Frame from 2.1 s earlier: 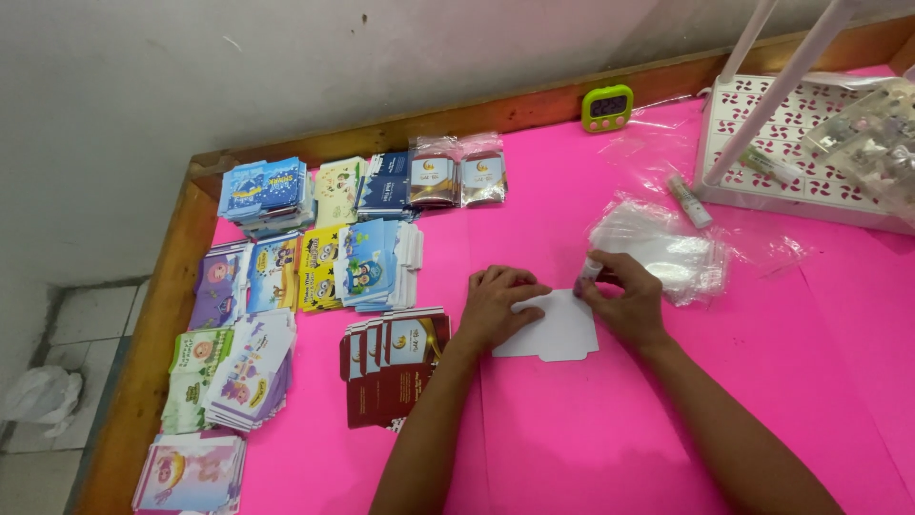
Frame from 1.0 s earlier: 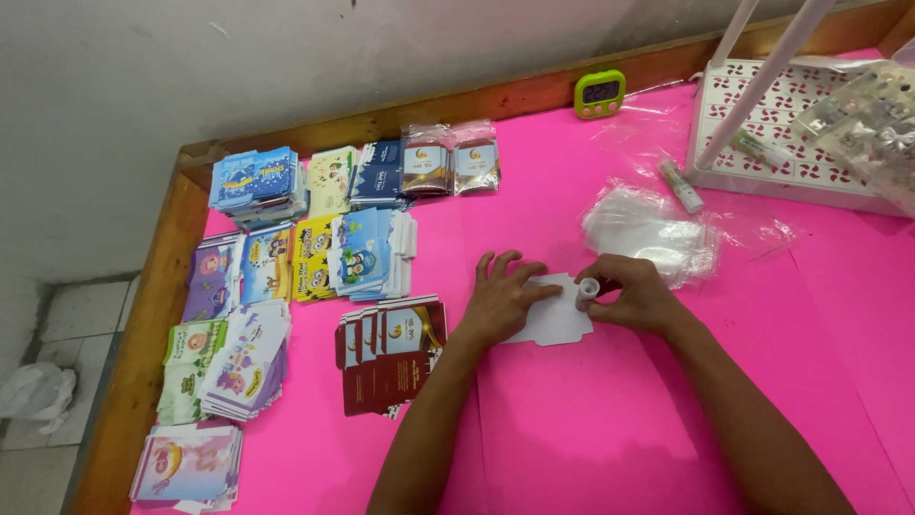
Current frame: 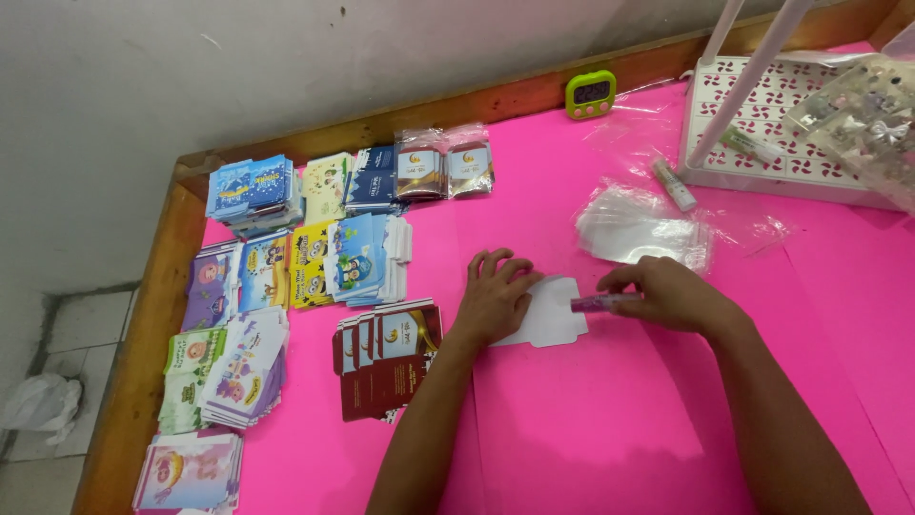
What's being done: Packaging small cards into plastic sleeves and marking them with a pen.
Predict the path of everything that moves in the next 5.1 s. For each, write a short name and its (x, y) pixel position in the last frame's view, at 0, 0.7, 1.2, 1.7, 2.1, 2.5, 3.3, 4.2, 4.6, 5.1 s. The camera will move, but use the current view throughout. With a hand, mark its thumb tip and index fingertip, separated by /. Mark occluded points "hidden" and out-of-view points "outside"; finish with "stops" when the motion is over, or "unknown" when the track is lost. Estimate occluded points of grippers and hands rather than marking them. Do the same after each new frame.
maroon and white card envelope: (548, 313) (553, 312) (550, 314) (553, 310) (536, 293) (523, 292) (522, 290) (524, 289) (517, 291) (512, 297)
purple glue stick: (603, 302) (596, 270) stops
left hand: (524, 293)/(538, 278) (541, 303)/(547, 286) (542, 308)/(560, 282) (543, 296)/(546, 297) (523, 280)/(527, 271) (517, 270)/(525, 263) (510, 267)/(521, 260) (510, 283)/(514, 266) (499, 286)/(507, 275) (495, 277)/(510, 272)
right hand: (608, 309)/(600, 295) (595, 290)/(589, 263) (610, 308)/(617, 299) (557, 330)/(582, 310) (545, 324)/(554, 302) (536, 306)/(533, 295) (541, 317)/(535, 312) (545, 308)/(532, 293) (548, 309)/(532, 291) (537, 313)/(526, 303)

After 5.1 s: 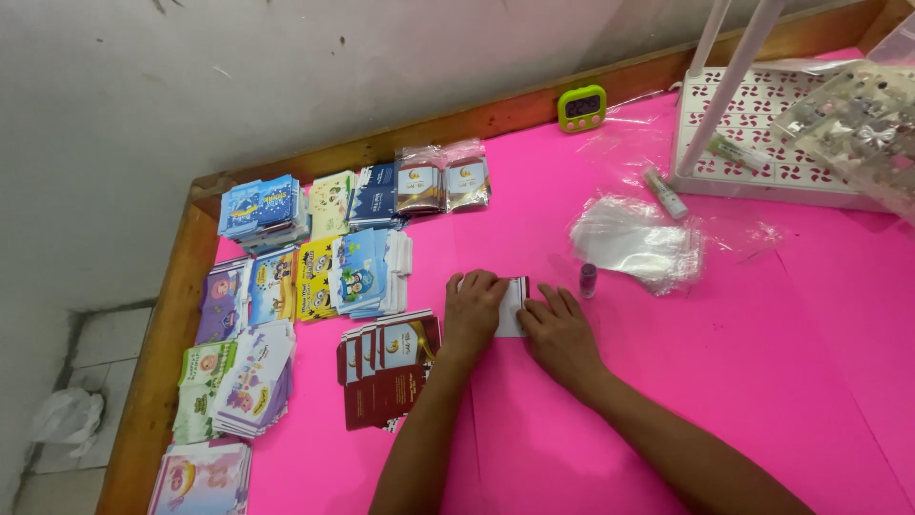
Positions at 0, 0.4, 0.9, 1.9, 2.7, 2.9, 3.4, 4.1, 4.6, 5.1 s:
maroon and white card envelope: (508, 308) (508, 312) (492, 308) (505, 308) (505, 310) (504, 309) (505, 308) (506, 308) (506, 311) (512, 326)
left hand: (491, 289)/(506, 284) (496, 291)/(507, 287) (475, 298)/(464, 278) (489, 288)/(485, 253) (493, 284)/(489, 251) (493, 282)/(487, 248) (494, 297)/(483, 240) (488, 331)/(497, 271) (489, 292)/(489, 248) (513, 322)/(506, 260)
right hand: (532, 323)/(522, 313) (532, 322)/(523, 307) (533, 316)/(518, 301) (524, 318)/(521, 281) (522, 320)/(511, 300) (517, 323)/(511, 305) (519, 326)/(514, 305) (518, 326)/(515, 306) (516, 320)/(528, 275) (535, 312)/(529, 313)

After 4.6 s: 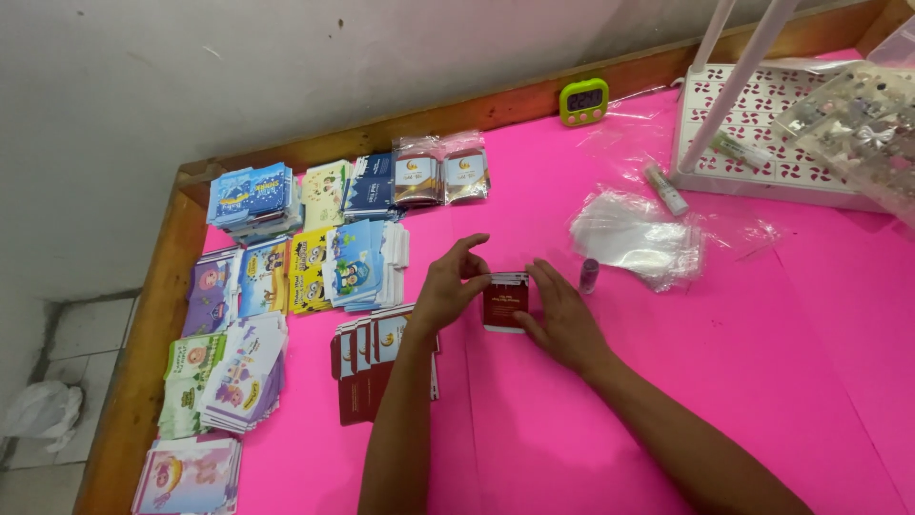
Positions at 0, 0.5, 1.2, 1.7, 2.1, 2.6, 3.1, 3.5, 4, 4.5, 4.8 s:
maroon and white card envelope: (505, 303) (512, 318) (493, 284) (494, 283) (496, 285) (492, 288) (493, 290) (499, 258) (506, 266) (503, 275) (502, 280)
clear plastic sleeve: hidden hidden hidden (626, 243) (544, 298) (502, 326) (507, 331) (509, 326) (521, 331) stops
left hand: (488, 284)/(489, 239) (513, 314)/(505, 252) (496, 282)/(494, 251) (495, 282)/(493, 256) (493, 273)/(505, 268) (498, 279)/(500, 278) (500, 284)/(501, 283) (470, 262)/(485, 244) (474, 268)/(491, 251) (491, 286)/(495, 262) (491, 289)/(495, 265)
right hand: (515, 312)/(528, 267) (535, 305)/(529, 305) (630, 257)/(636, 248) (634, 245)/(630, 245) (556, 295)/(542, 296) (515, 325)/(507, 304) (530, 308)/(531, 295) (522, 312)/(520, 305) (524, 302)/(522, 299) (524, 299)/(524, 290) (522, 303)/(524, 288)

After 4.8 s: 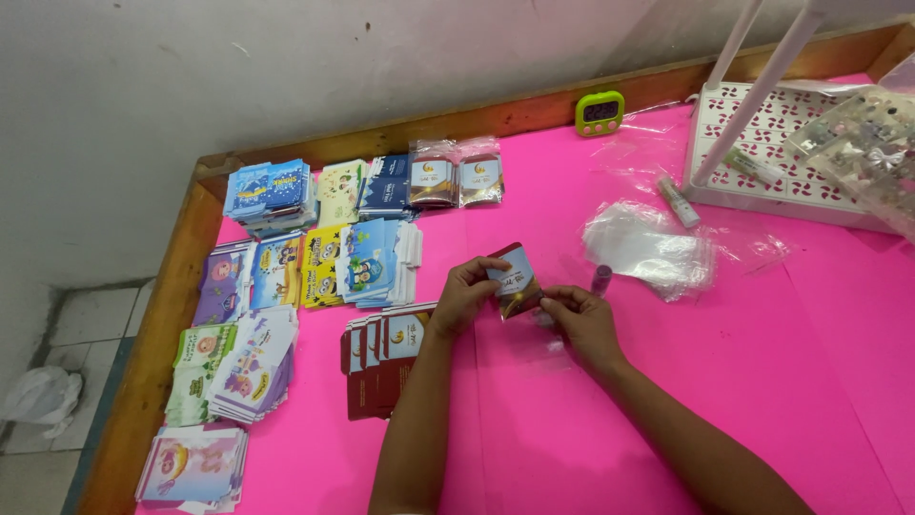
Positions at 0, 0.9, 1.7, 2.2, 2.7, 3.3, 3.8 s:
maroon and white card envelope: (515, 280) (525, 300) (537, 316) (539, 334) (535, 315) (531, 291) (492, 218)
clear plastic sleeve: (533, 330) (536, 336) (541, 329) (539, 331) (535, 309) (531, 287) (493, 213)
left hand: (503, 289)/(508, 266) (506, 280)/(511, 267) (520, 278)/(522, 283) (532, 303)/(531, 295) (521, 291)/(521, 285) (518, 310)/(515, 245) (478, 218)/(457, 182)
right hand: (534, 304)/(536, 290) (544, 301)/(549, 281) (535, 314)/(546, 276) (539, 309)/(543, 290) (540, 306)/(551, 271) (549, 304)/(552, 281) (540, 309)/(543, 280)

